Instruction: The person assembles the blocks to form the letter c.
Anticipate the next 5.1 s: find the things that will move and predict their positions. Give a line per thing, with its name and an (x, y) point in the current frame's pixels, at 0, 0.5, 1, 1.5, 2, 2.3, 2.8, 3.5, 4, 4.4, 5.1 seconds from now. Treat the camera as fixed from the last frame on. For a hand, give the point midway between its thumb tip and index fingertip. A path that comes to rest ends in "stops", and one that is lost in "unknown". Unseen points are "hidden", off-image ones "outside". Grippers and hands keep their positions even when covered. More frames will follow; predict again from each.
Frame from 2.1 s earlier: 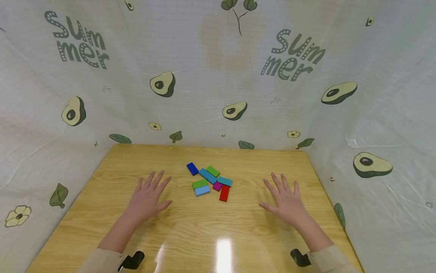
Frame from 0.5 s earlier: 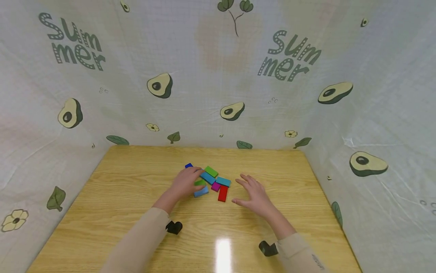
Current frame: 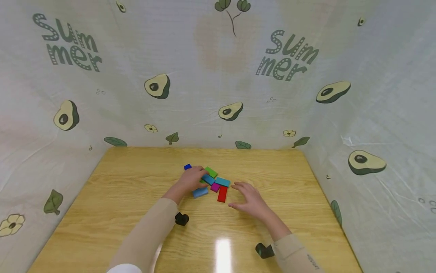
long blue block: (208, 179) (208, 179) (209, 179) (210, 173) (204, 180) (199, 187) (188, 201) (179, 204) (176, 205) (177, 211) (179, 210)
left hand: (209, 183) (210, 184) (211, 183) (211, 176) (205, 183) (200, 191) (190, 204) (182, 207) (177, 210) stops
right hand: (232, 197) (230, 199) (229, 202) (229, 203) (223, 203) (217, 205) (209, 210) (204, 213) (200, 210) (200, 210) (198, 208)

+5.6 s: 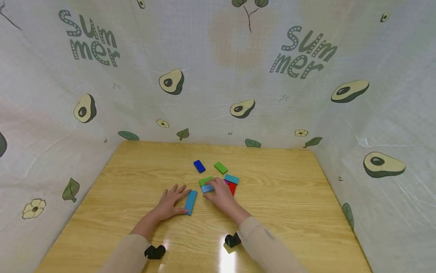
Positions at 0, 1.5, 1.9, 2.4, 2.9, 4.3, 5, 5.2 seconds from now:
green block: (206, 180) (211, 173) (213, 171) (216, 170) (218, 170) (216, 196) (211, 205) (210, 204)
light blue block: (208, 188) (218, 176) (220, 174) (224, 174) (228, 174) stops
teal block: (232, 179) (238, 174) (242, 176) stops
right hand: (204, 192) (213, 179) (216, 177) (216, 175) (218, 173) (215, 201) (209, 210) (208, 210)

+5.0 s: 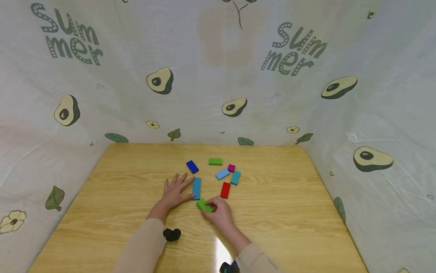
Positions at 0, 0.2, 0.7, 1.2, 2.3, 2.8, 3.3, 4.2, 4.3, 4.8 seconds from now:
right hand: (203, 212) (202, 211) (203, 212) (203, 212) (200, 213) (200, 213) (200, 213) (214, 187) (217, 182) (220, 179)

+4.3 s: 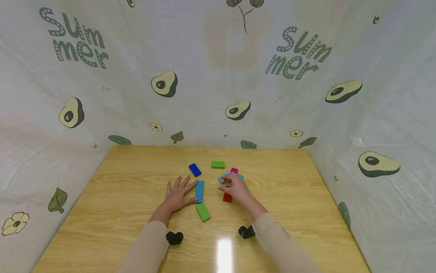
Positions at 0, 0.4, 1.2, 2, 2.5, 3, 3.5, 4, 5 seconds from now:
light blue block: (224, 177) (225, 179) (224, 178) (218, 178) (210, 175) (205, 175) stops
right hand: (220, 186) (223, 182) (222, 183) (215, 182) (207, 179) (202, 179) stops

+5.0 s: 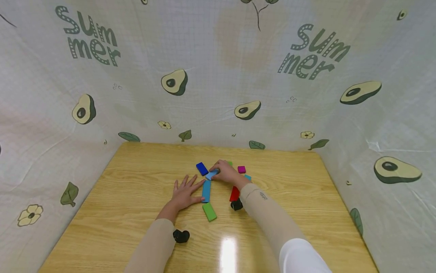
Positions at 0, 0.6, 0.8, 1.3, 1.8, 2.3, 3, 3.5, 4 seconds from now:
right hand: (210, 177) (211, 177) (213, 176) (214, 176) (214, 176) (223, 171) (227, 167) (230, 167) (231, 167)

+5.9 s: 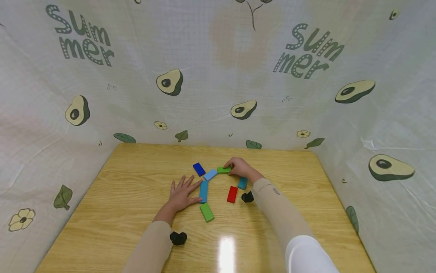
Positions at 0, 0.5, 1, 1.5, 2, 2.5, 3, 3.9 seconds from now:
right hand: (227, 173) (226, 173) (228, 170) (233, 175) (231, 187) (230, 199) (231, 204) (228, 207)

